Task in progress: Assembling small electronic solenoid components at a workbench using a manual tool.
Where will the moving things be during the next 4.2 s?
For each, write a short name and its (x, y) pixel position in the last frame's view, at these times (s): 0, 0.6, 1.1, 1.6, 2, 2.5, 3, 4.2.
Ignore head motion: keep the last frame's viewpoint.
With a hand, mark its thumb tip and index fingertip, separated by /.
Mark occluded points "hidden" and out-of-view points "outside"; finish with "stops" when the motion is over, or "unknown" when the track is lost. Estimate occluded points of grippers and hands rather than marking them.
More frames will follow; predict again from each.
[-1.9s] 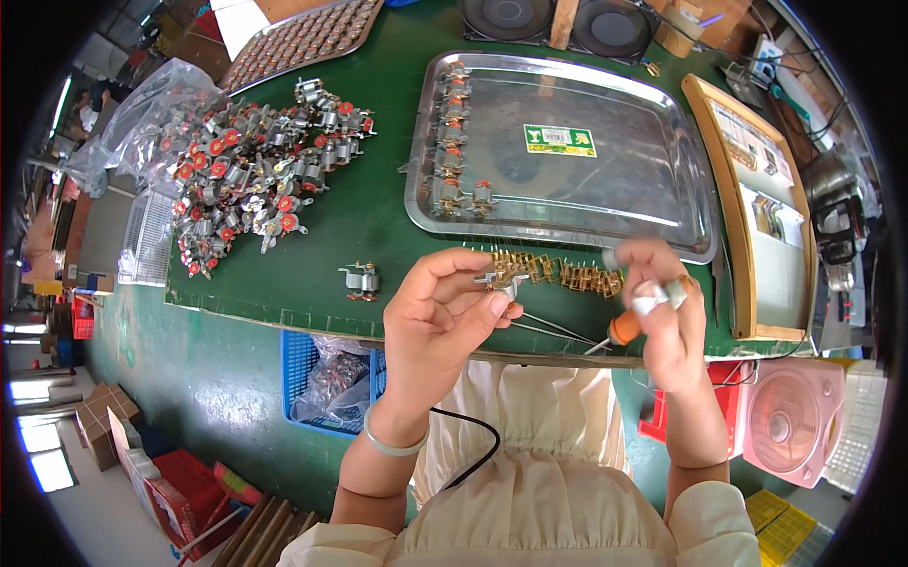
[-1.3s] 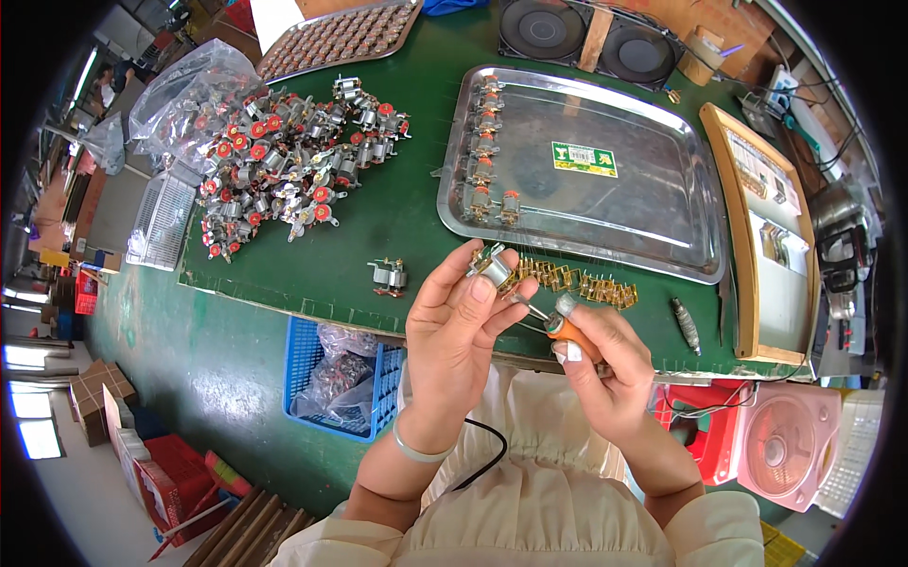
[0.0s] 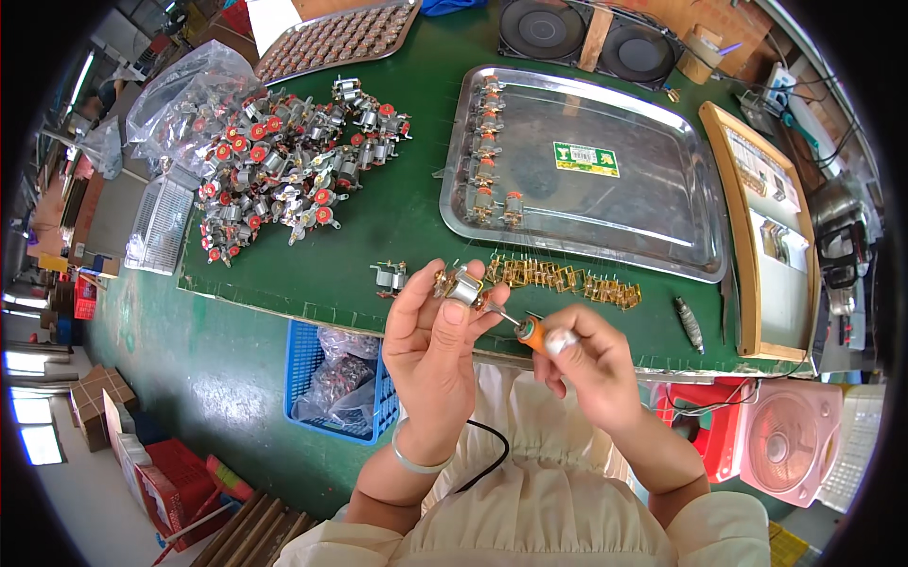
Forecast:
metal solenoid with red cap and brass clip: (463, 288) (480, 303) (514, 322) stops
orange-handled screwdriver: (538, 336) (617, 307) (565, 273) (554, 261) stops
left hand: (448, 308)/(427, 259) (475, 323)/(466, 277) (508, 339)/(511, 305) stops
right hand: (582, 309)/(537, 336) (602, 317)/(614, 279) (564, 288)/(581, 208) (563, 272)/(555, 197) (556, 270)/(543, 198) (570, 268)/(551, 202) (549, 271)/(552, 204) (566, 275)/(559, 217)

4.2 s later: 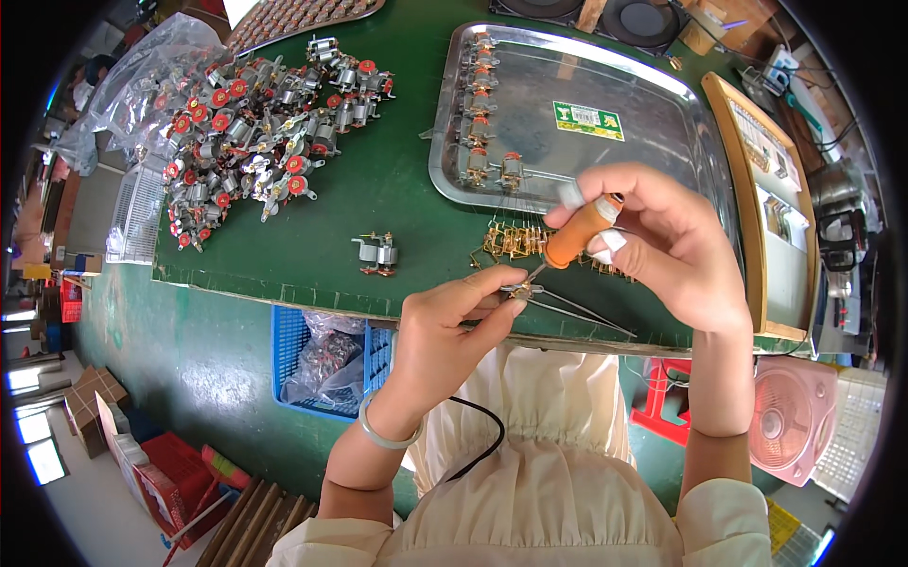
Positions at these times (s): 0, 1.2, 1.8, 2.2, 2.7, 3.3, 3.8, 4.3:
metal solenoid with red cap and brass clip: (519, 292) (550, 290) (534, 275) (505, 245) (496, 237) (538, 272) (548, 283) (552, 284)
orange-handled screwdriver: (576, 235) (641, 285) (655, 303) (597, 328) (571, 312) (611, 319) (611, 323) (618, 316)
left hand: (515, 308)/(515, 272) (517, 275)/(545, 250) (519, 287)/(525, 231) (486, 259)/(487, 205) (478, 251)/(474, 204) (496, 266)/(516, 230) (522, 289)/(524, 265) (530, 293)/(526, 270)
right hand: (591, 246)/(582, 178) (587, 276)/(577, 254) (678, 263)/(629, 260) (579, 345)/(598, 312) (598, 307)/(555, 291) (555, 331)/(575, 265) (558, 321)/(562, 286) (568, 317)/(560, 281)

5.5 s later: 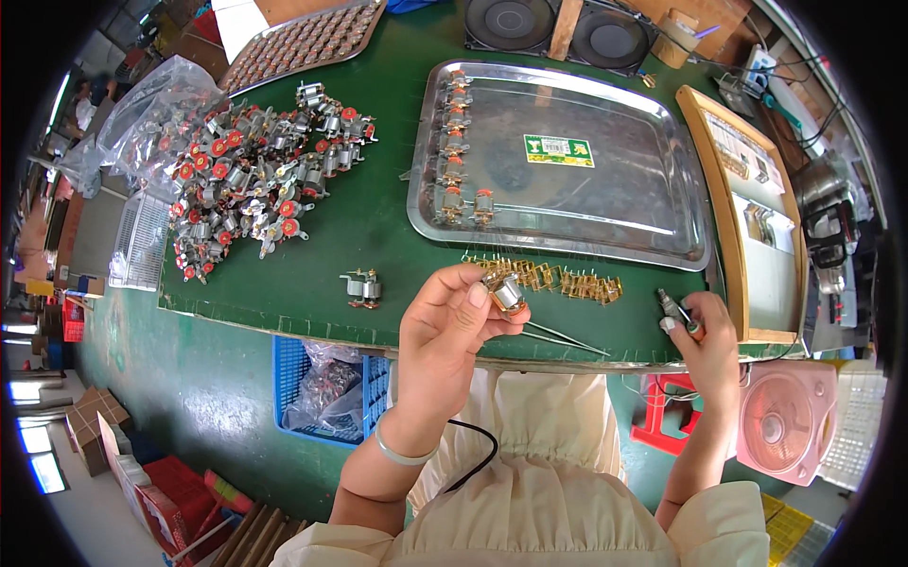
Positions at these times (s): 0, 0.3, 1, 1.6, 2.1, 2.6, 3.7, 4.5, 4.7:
metal solenoid with red cap and brass clip: (506, 293) (515, 300) (536, 331) (535, 334) (527, 325) (504, 305) (514, 291) (518, 295) (507, 287)
orange-handled screwdriver: (691, 325) (660, 344) (622, 318) (618, 300) (618, 304) (564, 358) (608, 359) (616, 346) (580, 367)
metal tweezers: (565, 339) (565, 339) (565, 339) (565, 339) (565, 339) (542, 333) (568, 325) (550, 341) (550, 335)
left hand: (477, 292)/(487, 273) (489, 296)/(497, 278) (508, 341)/(513, 326) (509, 335)/(516, 326) (500, 325)/(506, 316) (479, 308)/(489, 299) (496, 307)/(496, 290) (516, 329)/(503, 294) (509, 318)/(493, 280)
right hand: (681, 322)/(696, 300) (632, 336)/(650, 311) (572, 323)/(565, 312) (567, 318)/(562, 307) (567, 314)/(561, 299) (560, 348)/(566, 328) (562, 341)/(574, 313) (565, 362)/(555, 351) (561, 358)/(560, 332)

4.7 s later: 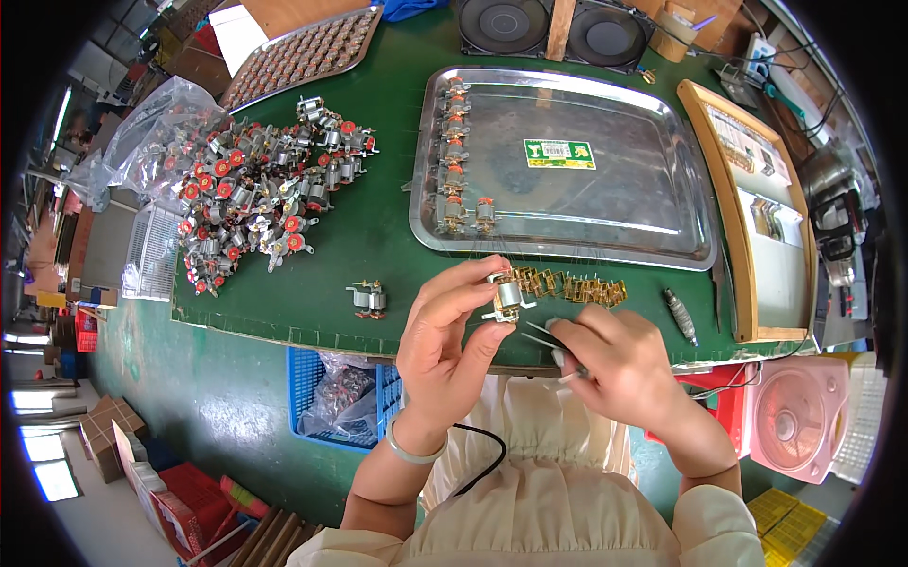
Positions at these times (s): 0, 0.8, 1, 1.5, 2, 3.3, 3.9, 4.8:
metal solenoid with red cap and brass clip: (508, 296) (520, 305) (519, 307) (525, 307) (548, 312) (516, 217) stops
orange-handled screwdriver: (585, 373) (632, 382) (610, 375) (627, 343) (698, 310) (556, 226) (579, 215) (515, 377)
metal tweezers: (556, 340) (579, 347) stops
short gray-handled tool: (681, 316) (594, 348) (575, 338) (574, 339) (680, 305) hidden hidden (663, 324)
metal solenoid with red cap: (362, 299) (362, 299) (362, 299) (362, 299) (362, 299) (362, 299) (370, 307) (465, 347)
left hand: (510, 327)/(493, 290) (528, 330)/(529, 328) (527, 333)/(525, 329) (534, 333)/(533, 327) (549, 338)/(521, 321) (326, 321)/(289, 297) (376, 327)/(371, 285) (448, 363)/(455, 307)
right hand: (566, 364)/(564, 339) (593, 359)/(609, 327) (575, 352)/(589, 323) (579, 349)/(574, 337) (669, 304)/(678, 278) (549, 226)/(542, 211) (545, 227)/(536, 203) (485, 366)/(449, 316)

